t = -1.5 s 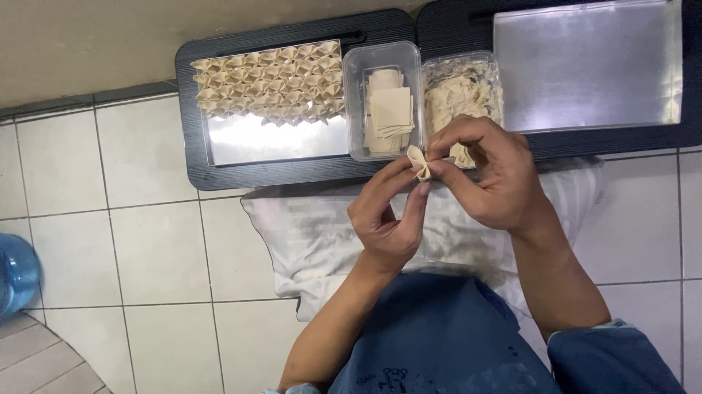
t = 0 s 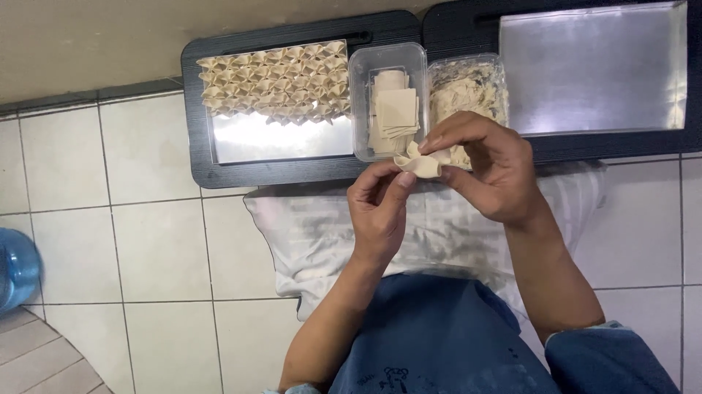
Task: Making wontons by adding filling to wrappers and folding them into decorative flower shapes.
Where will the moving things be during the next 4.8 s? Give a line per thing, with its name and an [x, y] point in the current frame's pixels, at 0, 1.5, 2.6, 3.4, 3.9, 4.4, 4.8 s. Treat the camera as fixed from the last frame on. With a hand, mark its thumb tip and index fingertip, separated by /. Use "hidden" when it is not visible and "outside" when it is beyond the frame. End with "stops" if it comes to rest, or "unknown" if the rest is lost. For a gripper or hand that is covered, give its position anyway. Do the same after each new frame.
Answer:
flower-shaped folded wonton: [422, 162] [425, 193] [431, 200] [428, 203] [427, 201] [418, 203] [396, 201]
left hand: [408, 174]/[406, 168] [422, 200]/[418, 187] [425, 206]/[418, 192] [424, 206]/[417, 195] [422, 204]/[414, 196] [414, 205]/[407, 197] [390, 203]/[385, 197]
right hand: [431, 170]/[434, 147] [426, 192]/[432, 184] [425, 198]/[433, 195] [426, 196]/[430, 190] [425, 194]/[429, 192] [417, 199]/[422, 194] [392, 201]/[401, 194]

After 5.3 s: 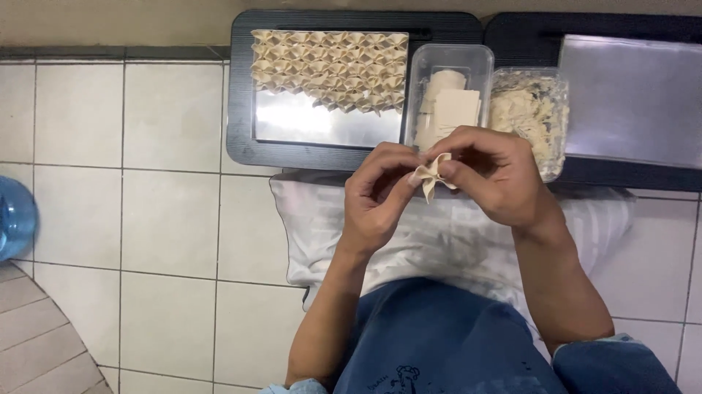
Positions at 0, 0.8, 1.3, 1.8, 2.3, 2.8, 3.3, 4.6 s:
flower-shaped folded wonton: [432, 175] [410, 170] [405, 172] [392, 170] [339, 151] [292, 118] [293, 106] [293, 94]
left hand: [417, 174]/[422, 162] [398, 173]/[397, 171] [396, 172]/[393, 172] [383, 173]/[384, 170] [336, 166]/[321, 143] [290, 127]/[286, 120] [282, 105]/[288, 106] [294, 99]/[300, 101]
right hand: [431, 164]/[425, 157] [413, 168]/[410, 164] [407, 168]/[403, 166] [397, 167]/[396, 165] [352, 146]/[349, 140] [299, 113]/[304, 113] [300, 102]/[300, 99] [406, 185]/[402, 182]

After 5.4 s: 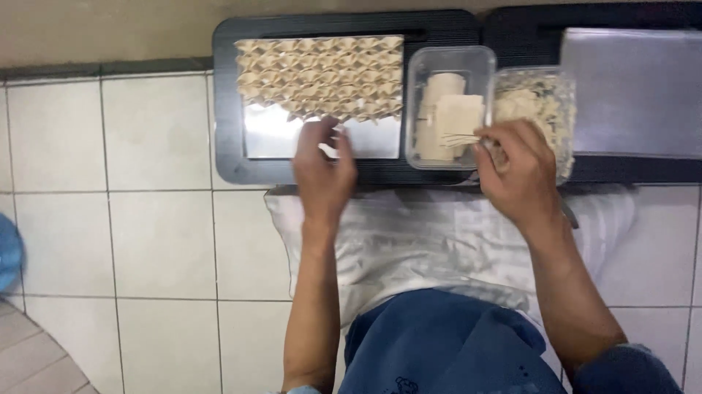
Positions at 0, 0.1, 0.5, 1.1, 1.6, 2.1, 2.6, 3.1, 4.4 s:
square wonton wrapper: [460, 114] [460, 114] [460, 114] [451, 114] [471, 170] [472, 159] [465, 151] stops
metal fork: [567, 212] [567, 212] [567, 212] [567, 212] [567, 212] [567, 212] [588, 168] [602, 127] [605, 138]
left hand: [340, 132]/[337, 119] [402, 139]/[398, 126] [446, 135]/[446, 117] [445, 130]/[438, 113] [467, 160]/[478, 167] [475, 156]/[484, 167] [467, 147]/[478, 154] [463, 145]/[471, 146] [463, 148]/[470, 150]
right hand: [477, 140]/[478, 131] [483, 134]/[488, 117] [479, 135]/[477, 110] [481, 105]/[475, 105] [521, 191]/[516, 176] [561, 207]/[568, 167] [561, 187]/[558, 172] [597, 113]/[572, 124] [590, 126]/[569, 137]

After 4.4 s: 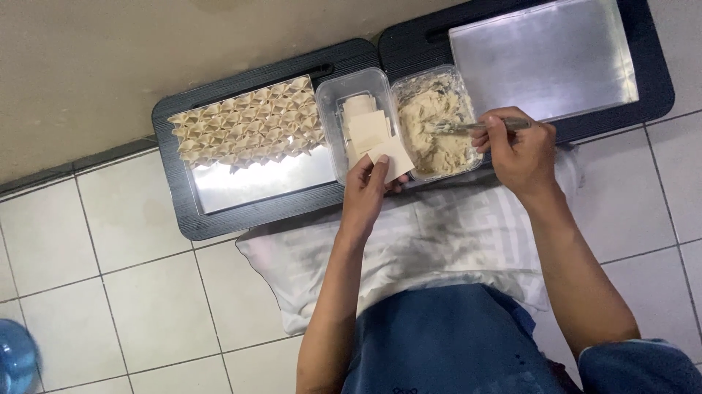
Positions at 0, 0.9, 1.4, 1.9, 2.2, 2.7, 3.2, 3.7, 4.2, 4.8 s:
square wonton wrapper: [391, 159] [390, 159] [397, 159] [406, 160] [406, 161] [390, 159] [379, 162] [370, 164] stops
metal fork: [478, 127] [488, 122] [506, 118] [497, 136] [487, 140] [487, 146] [477, 148] [468, 153] stops
left hand: [386, 158]/[397, 158] [386, 157]/[397, 157] [388, 154]/[405, 157] [392, 156]/[416, 157] [386, 158]/[399, 188] [372, 163]/[388, 186] [356, 170]/[381, 175] [350, 176]/[378, 164] stops
right hand: [489, 113]/[477, 126] [515, 109]/[498, 115] [538, 108]/[522, 114] [537, 117]/[515, 128] [521, 123]/[500, 131] [524, 142]/[501, 139] [522, 144]/[496, 143] [513, 150]/[492, 152] [509, 153]/[490, 153] [515, 161]/[489, 151]

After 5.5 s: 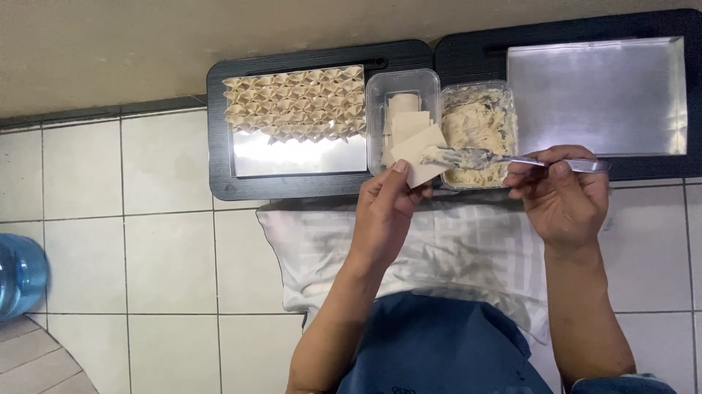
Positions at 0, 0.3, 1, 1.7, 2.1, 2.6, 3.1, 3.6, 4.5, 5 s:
metal fork: [518, 160] [525, 162] [521, 171] [511, 183] [503, 178] [514, 173] [524, 182] [516, 188] [513, 187] [527, 192]
left hand: [404, 164]/[426, 170] [413, 171]/[430, 191] [405, 160]/[424, 180] [399, 162]/[404, 193] [403, 164]/[428, 177] [403, 167]/[424, 164] [401, 163]/[425, 180] [405, 164]/[427, 166] [398, 164]/[412, 185] [403, 163]/[424, 178]
right hand: [557, 165]/[544, 157] [566, 174]/[547, 157] [551, 178]/[533, 171] [542, 200]/[526, 184] [531, 193]/[515, 184] [541, 194]/[528, 170] [546, 193]/[532, 181] [529, 206]/[520, 188] [534, 207]/[522, 186] [554, 206]/[533, 193]

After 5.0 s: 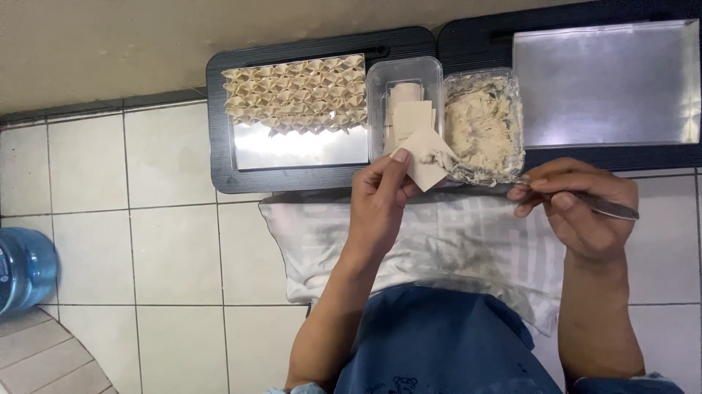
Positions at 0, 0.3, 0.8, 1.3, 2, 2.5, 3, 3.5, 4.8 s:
square wonton wrapper: [426, 159] [426, 151] [428, 152] [412, 143] [409, 150] [418, 154] [425, 151] [433, 152] [442, 154]
metal fork: [531, 184] [529, 188] [524, 190] [550, 184] [528, 153] [524, 135] [539, 137] [559, 138] [545, 179]
left hand: [403, 155]/[425, 170] [404, 158]/[428, 164] [410, 155]/[419, 180] [391, 150]/[414, 147] [391, 152]/[406, 144] [400, 156]/[416, 152] [410, 151]/[426, 164] [417, 152]/[409, 183] [424, 153]/[411, 190]
right hand: [559, 198]/[537, 185] [544, 201]/[534, 175] [537, 206]/[527, 194] [582, 202]/[565, 186] [525, 153]/[515, 149] [532, 130]/[519, 128] [553, 135]/[541, 132] [578, 136]/[566, 131] [561, 188]/[548, 178]

